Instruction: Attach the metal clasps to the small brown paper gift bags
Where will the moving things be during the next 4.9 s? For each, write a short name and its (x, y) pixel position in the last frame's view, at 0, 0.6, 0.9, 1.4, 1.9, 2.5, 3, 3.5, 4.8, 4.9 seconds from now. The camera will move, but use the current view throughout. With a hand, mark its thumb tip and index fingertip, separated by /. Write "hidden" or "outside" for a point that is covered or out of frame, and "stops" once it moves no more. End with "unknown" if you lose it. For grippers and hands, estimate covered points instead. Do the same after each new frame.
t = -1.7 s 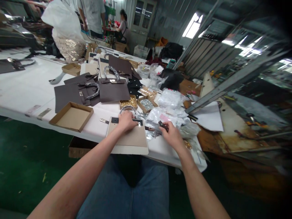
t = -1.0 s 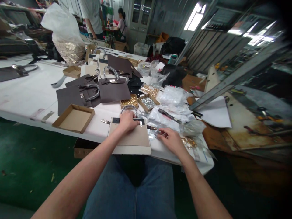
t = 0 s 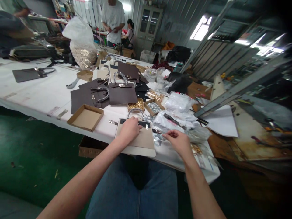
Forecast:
beige bag panel with black strip and handle: (136, 137) (134, 136) (133, 136) (131, 135) (130, 135) (131, 138) (130, 130) (128, 124) (132, 137) (132, 138)
small silver clasp plate: (163, 135) (133, 124) (129, 123) (123, 121) (124, 119) hidden hidden hidden hidden hidden
left hand: (140, 126)/(138, 124) (117, 125)/(116, 125) (118, 125)/(117, 129) (119, 128)/(118, 128) (122, 126)/(117, 129) (122, 127)/(118, 129) unknown
right hand: (162, 133)/(164, 134) (134, 126)/(135, 124) (129, 122)/(130, 123) (121, 120)/(123, 121) (124, 118)/(125, 119) (124, 117)/(125, 121) unknown

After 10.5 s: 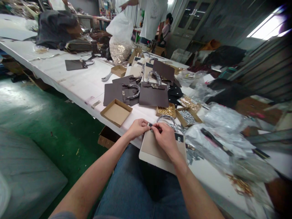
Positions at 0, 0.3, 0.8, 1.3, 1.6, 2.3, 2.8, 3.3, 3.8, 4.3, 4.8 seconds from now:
right hand: (154, 127)/(153, 128) (156, 128)/(154, 129) (156, 129)/(154, 128) (154, 132)/(153, 126) stops

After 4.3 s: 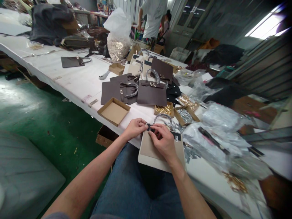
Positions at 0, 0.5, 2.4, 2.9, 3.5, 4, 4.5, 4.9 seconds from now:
slim black hand tool: (213, 140) (213, 140) (157, 122) (152, 123) (151, 117) (148, 117) (145, 122) (146, 125)
left hand: (150, 127)/(146, 126) (152, 129)/(146, 126) (147, 131)/(146, 126) (146, 131)/(145, 126) stops
right hand: (152, 132)/(150, 128) (151, 131)/(151, 129) (156, 112)/(156, 125) (147, 114)/(152, 126) (153, 97)/(158, 110) (144, 102)/(152, 114) (142, 111)/(147, 122) (141, 117)/(146, 128)

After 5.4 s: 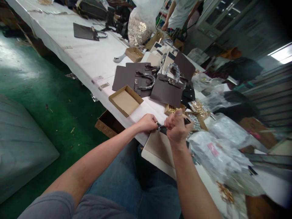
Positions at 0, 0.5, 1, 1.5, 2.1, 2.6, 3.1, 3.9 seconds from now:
slim black hand tool: (177, 123) (175, 125) (157, 151) (161, 142) (174, 118) (180, 126) (182, 125) (186, 124)
right hand: (179, 111)/(176, 125) (174, 113)/(172, 126) (142, 148)/(153, 154) (150, 134)/(157, 144) (177, 104)/(173, 120) (178, 115)/(173, 129) unknown

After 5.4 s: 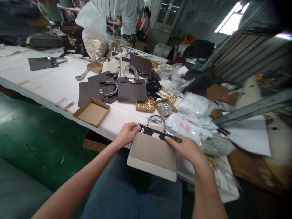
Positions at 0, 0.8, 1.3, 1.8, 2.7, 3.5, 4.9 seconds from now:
beige bag panel with black strip and handle: (154, 151) (148, 145) (151, 147) (152, 147) (155, 146) (153, 145) (153, 148)
slim black hand tool: (177, 140) (174, 135) (178, 142) (171, 135) (154, 122) (150, 123) (149, 125)
small silver clasp plate: (142, 130) (137, 126) (138, 123) (139, 128) (141, 129) (142, 130) hidden
left hand: (141, 127)/(138, 132) (140, 127)/(138, 127) (141, 120)/(135, 126) (141, 124)/(135, 129) (142, 125)/(139, 131) (139, 124)/(137, 130) (137, 122)/(139, 130)
right hand: (167, 137)/(175, 144) (162, 135)/(167, 137) (163, 133)/(164, 135) (163, 133)/(168, 130) (151, 109)/(151, 123) (146, 110)/(148, 124) (146, 112)/(149, 126)

